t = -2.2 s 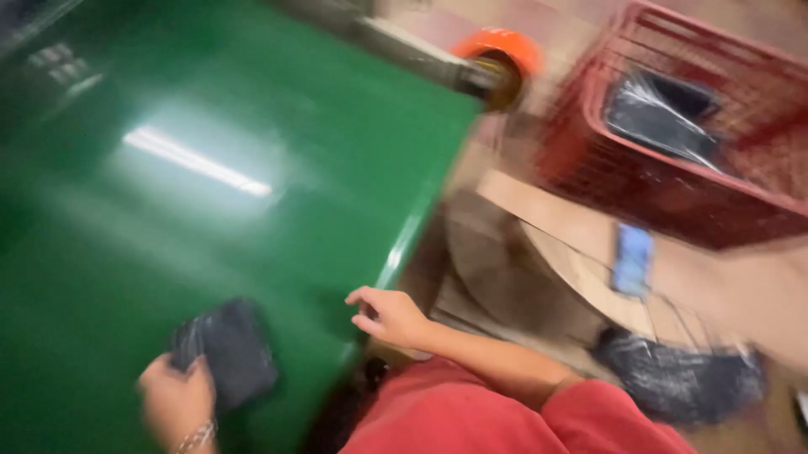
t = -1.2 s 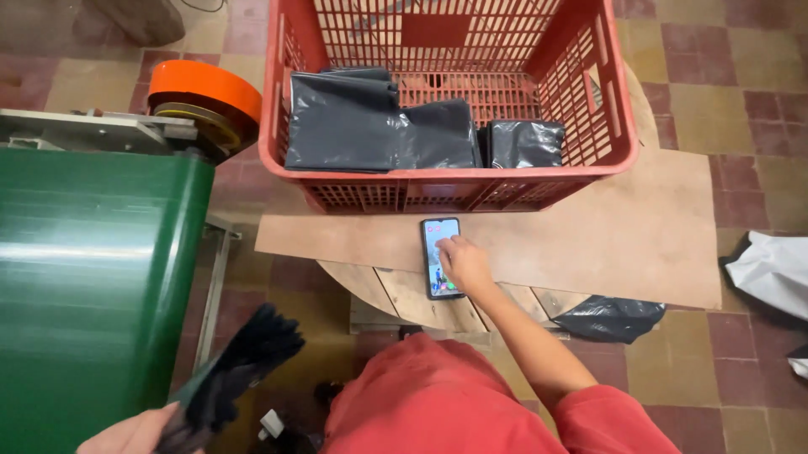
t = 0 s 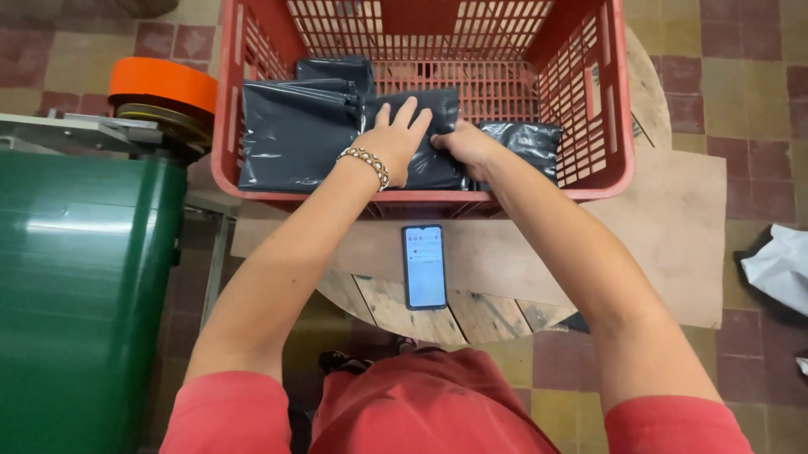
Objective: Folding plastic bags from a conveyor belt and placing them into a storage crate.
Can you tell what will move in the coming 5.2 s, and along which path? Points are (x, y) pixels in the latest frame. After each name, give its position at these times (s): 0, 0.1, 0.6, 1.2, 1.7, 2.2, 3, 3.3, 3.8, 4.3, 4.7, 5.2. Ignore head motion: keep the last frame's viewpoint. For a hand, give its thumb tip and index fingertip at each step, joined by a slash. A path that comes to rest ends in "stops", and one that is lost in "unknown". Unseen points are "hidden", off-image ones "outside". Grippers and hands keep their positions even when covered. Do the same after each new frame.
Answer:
bundle of folded black plastic bags: (417, 136) (416, 142) (414, 151) (414, 150) (411, 154) (411, 154) hidden hidden hidden hidden hidden hidden
left hand: (393, 183)/(422, 119) (395, 191)/(423, 121) (412, 171)/(429, 129) (414, 172)/(429, 130) (342, 300)/(338, 268) (309, 436)/(303, 419) outside outside (54, 445)/(19, 442) (34, 385)/(15, 398) (89, 384)/(75, 394) (44, 334)/(37, 339)
right hand: (420, 140)/(423, 127) (420, 145)/(419, 135) (426, 158)/(453, 161) (427, 177)/(458, 167) (453, 328)/(457, 306) (433, 314)/(445, 298) outside outside (45, 320)/(40, 311) (33, 279)/(49, 260) (79, 272)/(88, 247) (49, 229)/(66, 227)

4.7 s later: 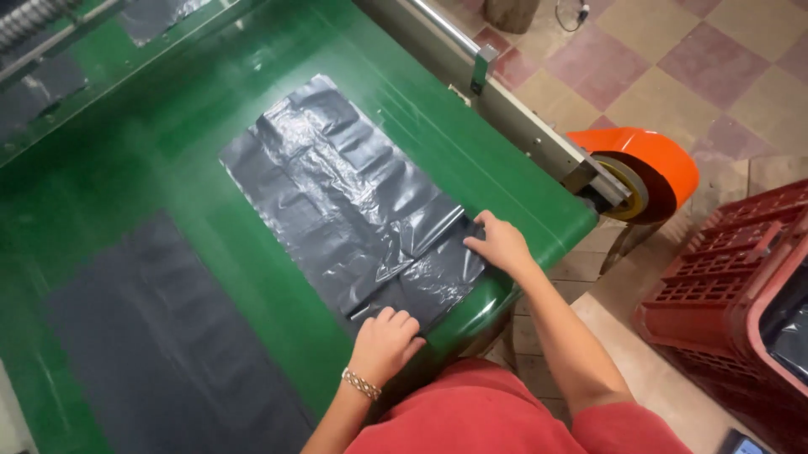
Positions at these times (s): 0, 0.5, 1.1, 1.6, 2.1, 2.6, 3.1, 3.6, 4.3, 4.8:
black plastic bag: (356, 206) (347, 214) (336, 221) (330, 227) (333, 243) (333, 235) (318, 257) (329, 226) (311, 250) (330, 260)
left hand: (419, 332)/(406, 332) (398, 257)/(389, 255) (427, 269)/(421, 246) (447, 311)/(437, 267) (442, 348)/(417, 294) (379, 334)/(379, 323) (306, 294)/(301, 284) (261, 212)/(254, 212) (230, 262)/(278, 241) (292, 275)/(258, 269)
right hand: (464, 238)/(476, 222) (478, 197)/(476, 197) (459, 201)/(482, 211) (452, 245)/(474, 231) (449, 253)/(451, 243) (458, 233)/(468, 203) (438, 186)/(427, 196) (337, 146)/(336, 122) (371, 203)/(366, 202) (392, 252)/(391, 243)

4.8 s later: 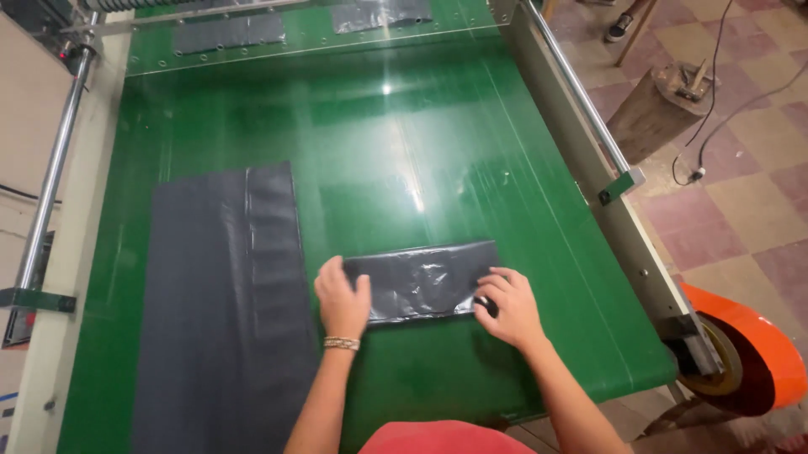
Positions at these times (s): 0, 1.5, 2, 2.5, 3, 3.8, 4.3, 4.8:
black plastic bag: (420, 284) (461, 295) stops
black plastic bag: (227, 309) (227, 309) (244, 307) (253, 297) (263, 303) (287, 268) (295, 272) (285, 294)
left hand: (367, 277)/(344, 257) (430, 282)/(417, 287) (320, 424)/(283, 390) (295, 419)/(286, 407) outside/(179, 451) (185, 223)/(183, 219) (216, 236)/(214, 235) (154, 284)/(189, 278)
right hand: (470, 304)/(473, 296) (483, 314)/(478, 308) (343, 401)/(334, 385) (329, 399)/(291, 372) (285, 400)/(281, 407) (297, 217)/(307, 212) (299, 209)/(305, 198) (302, 301)/(290, 299)

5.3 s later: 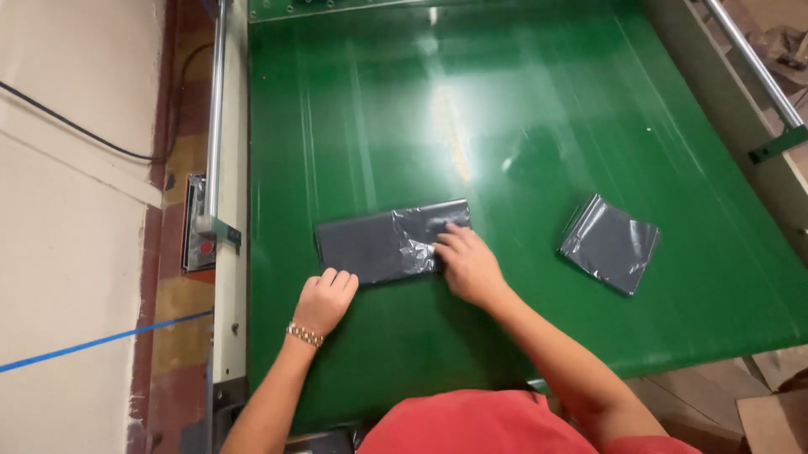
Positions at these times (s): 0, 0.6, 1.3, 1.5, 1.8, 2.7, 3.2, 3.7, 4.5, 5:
black plastic bag: (610, 245) (610, 245) (610, 245) (610, 245) (604, 242) (678, 320) outside outside outside hidden
black plastic bag: (391, 242) (419, 258) (486, 255) (578, 239) (608, 240) (689, 319) outside outside outside outside
left hand: (354, 284)/(350, 284) (390, 237)/(389, 247) (473, 240)/(465, 233) (559, 218)/(545, 213) (588, 218)/(572, 217) (662, 303)/(677, 302) outside outside outside outside
right hand: (449, 266)/(434, 252) (443, 277)/(436, 272) (510, 262)/(528, 248) (620, 244)/(665, 223) (641, 240)/(683, 216) (685, 335)/(730, 277) outside outside outside outside

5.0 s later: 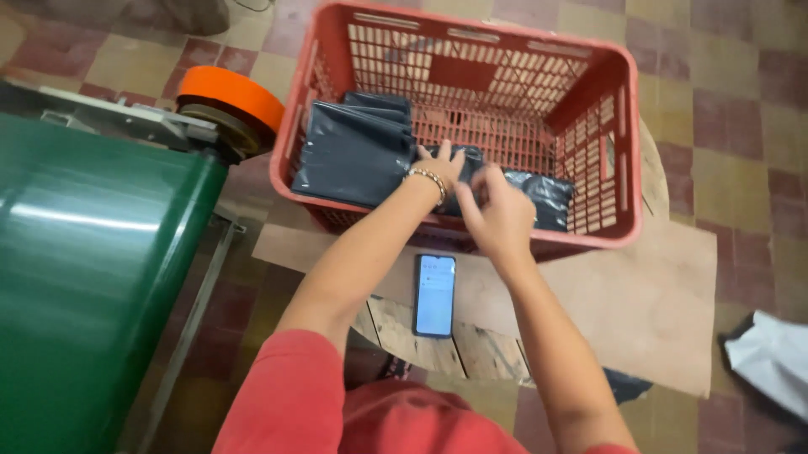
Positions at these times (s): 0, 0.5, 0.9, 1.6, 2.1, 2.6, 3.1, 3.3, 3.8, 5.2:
black plastic bag: (451, 174) (399, 190) hidden hidden hidden hidden hidden hidden hidden hidden
left hand: (454, 192)/(467, 153) (223, 393)/(219, 368) outside outside outside outside outside outside outside outside
right hand: (459, 189)/(477, 193) (307, 395)/(314, 397) outside outside outside outside outside outside outside outside

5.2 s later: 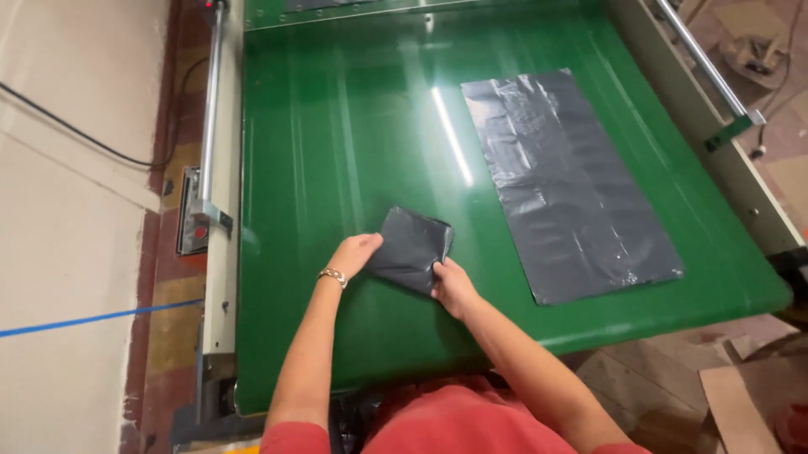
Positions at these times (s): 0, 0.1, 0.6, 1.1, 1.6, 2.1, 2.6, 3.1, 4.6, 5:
black plastic bag: (566, 185) (566, 185) (550, 190) (549, 185) (559, 228) (520, 225) (522, 226) (532, 241) (580, 243) (566, 236)
left hand: (380, 237)/(377, 245) (386, 240)/(376, 243) (436, 242)/(427, 227) (592, 312)/(571, 268) (544, 304)/(540, 298) (482, 170)/(472, 167) (512, 180)/(498, 174) (461, 210)/(486, 212) (573, 224)/(554, 214) (563, 242)/(542, 240)
right hand: (432, 265)/(427, 260) (432, 261)/(429, 257) (637, 253)/(669, 247) (648, 240)/(660, 236) (715, 298)/(672, 273) (586, 167)/(584, 162) (554, 164)/(556, 150) (610, 235)/(609, 234) (604, 257)/(601, 257) (575, 252)/(580, 233)

